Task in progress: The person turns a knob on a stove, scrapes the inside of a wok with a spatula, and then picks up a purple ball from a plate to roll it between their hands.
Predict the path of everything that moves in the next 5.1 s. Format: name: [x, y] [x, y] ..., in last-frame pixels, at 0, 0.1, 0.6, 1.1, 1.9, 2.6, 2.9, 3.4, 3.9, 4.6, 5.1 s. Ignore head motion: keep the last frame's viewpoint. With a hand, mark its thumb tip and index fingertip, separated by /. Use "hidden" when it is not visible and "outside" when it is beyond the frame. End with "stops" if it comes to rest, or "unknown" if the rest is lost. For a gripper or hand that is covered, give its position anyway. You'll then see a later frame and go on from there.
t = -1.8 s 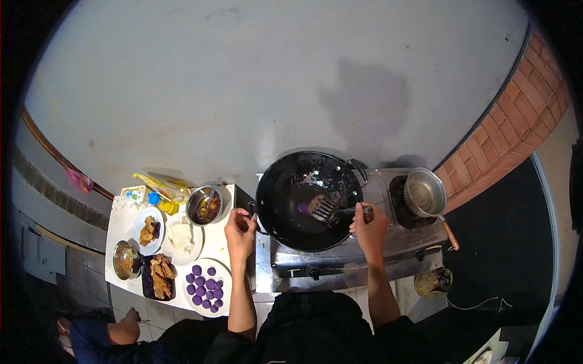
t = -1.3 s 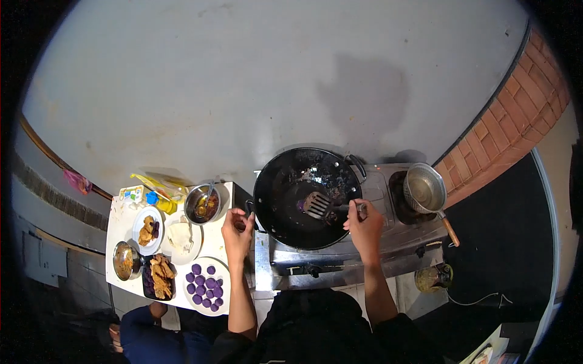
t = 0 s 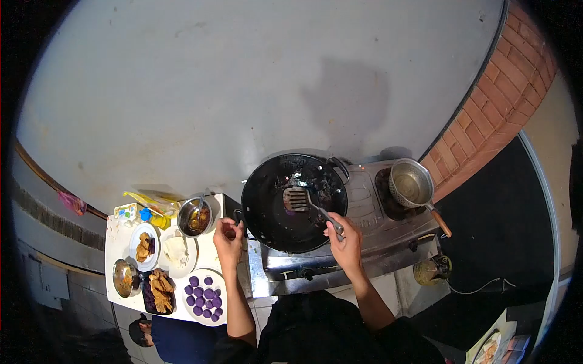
slotted metal spatula: [312, 205] [313, 206] [320, 204] [315, 205] [323, 205] [322, 206] [321, 207] [313, 208] [300, 213] [304, 223] [304, 222]
right hand: [328, 224]/[330, 214] [329, 224]/[330, 214] [331, 223]/[334, 213] [328, 225]/[331, 214] [333, 221]/[335, 211] [329, 220]/[334, 211] [325, 218]/[331, 210] [322, 219]/[326, 212] [310, 227]/[315, 217] [322, 225]/[322, 225] [321, 220]/[321, 226]

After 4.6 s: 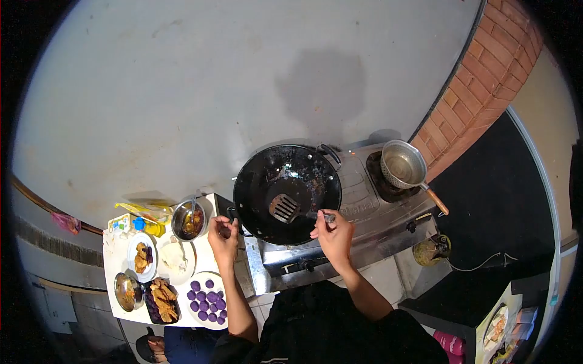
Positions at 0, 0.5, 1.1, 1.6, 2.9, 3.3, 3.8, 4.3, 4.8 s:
slotted metal spatula: [300, 213] [300, 213] [301, 213] [297, 210] [301, 206] [298, 211] [283, 208] [305, 212] [299, 212]
right hand: [318, 213]/[318, 214] [317, 209]/[317, 214] [317, 210]/[318, 213] [313, 207]/[315, 211] [307, 213]/[314, 208] [308, 216]/[314, 214] [297, 223]/[302, 218] [312, 223]/[319, 218] [305, 218]/[311, 216]

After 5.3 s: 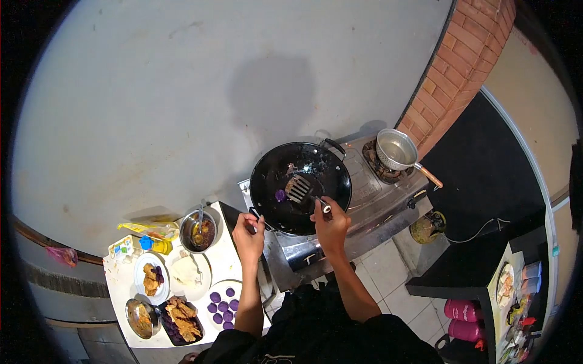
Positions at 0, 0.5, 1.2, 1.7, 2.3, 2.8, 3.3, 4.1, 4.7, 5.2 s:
slotted metal spatula: [309, 196] [300, 198] [306, 199] [316, 195] [322, 195] stops
purple dough ball: [281, 195] [277, 196] [284, 196] [289, 196] [292, 196] stops
right hand: [317, 203]/[322, 198] [307, 208]/[313, 201] [318, 203]/[321, 200] [331, 197]/[332, 195] [335, 198]/[338, 195] stops

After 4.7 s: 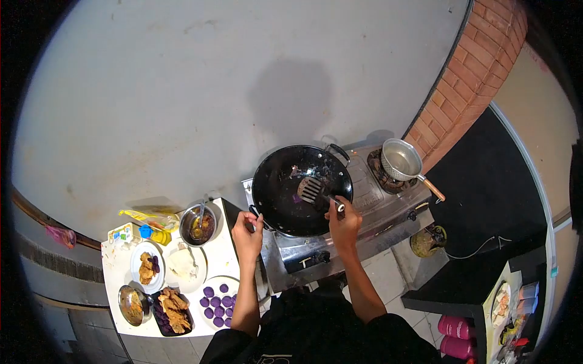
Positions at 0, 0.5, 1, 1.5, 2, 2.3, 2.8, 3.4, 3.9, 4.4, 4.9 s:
slotted metal spatula: [322, 196] [322, 199] [320, 207] [318, 206] [331, 193] [335, 180] [331, 185] [333, 183] [329, 187] [326, 197] [320, 199]
right hand: [332, 202]/[336, 198] [335, 205]/[338, 200] [339, 204]/[340, 207] [336, 202]/[335, 208] [344, 197]/[346, 194] [342, 193]/[343, 183] [343, 204]/[337, 191] [346, 205]/[339, 192] [340, 204]/[343, 195] [336, 208]/[338, 201] [330, 205]/[333, 200]

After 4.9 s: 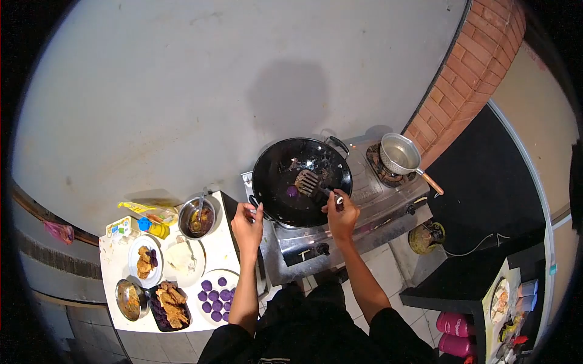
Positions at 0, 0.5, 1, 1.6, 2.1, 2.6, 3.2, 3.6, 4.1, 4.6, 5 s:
slotted metal spatula: [320, 189] [311, 189] [319, 188] [311, 197] [308, 195] [308, 195] [330, 188] [320, 193] [315, 194] [310, 193] [308, 201]
right hand: [330, 195]/[333, 190] [321, 202]/[325, 195] [331, 199]/[335, 194] [335, 195]/[331, 201] [326, 192]/[323, 197] [324, 194]/[323, 197] [339, 191]/[341, 188] [332, 203]/[335, 197] [328, 206]/[330, 200] [323, 210]/[327, 202] [319, 219]/[324, 211]

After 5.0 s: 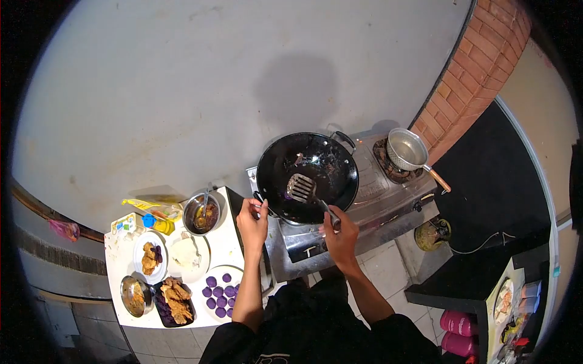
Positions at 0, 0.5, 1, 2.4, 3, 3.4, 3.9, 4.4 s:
slotted metal spatula: [314, 197] [311, 197] [334, 186] [328, 180] [322, 189] [323, 196] stops
purple dough ball: [289, 195] [297, 191] [304, 188] stops
left hand: [266, 202]/[259, 205] [265, 201]/[259, 205] [265, 203]/[259, 206] [264, 206]/[257, 208] [267, 210]/[260, 212] [275, 223]/[269, 226] [302, 258]/[298, 255] [310, 300]/[307, 295]
right hand: [325, 217]/[330, 208] [322, 212]/[326, 204] [344, 199]/[348, 192] [336, 194]/[340, 187] [332, 218]/[333, 201] [336, 223]/[350, 215] [353, 236]/[358, 230] [332, 276]/[334, 270]

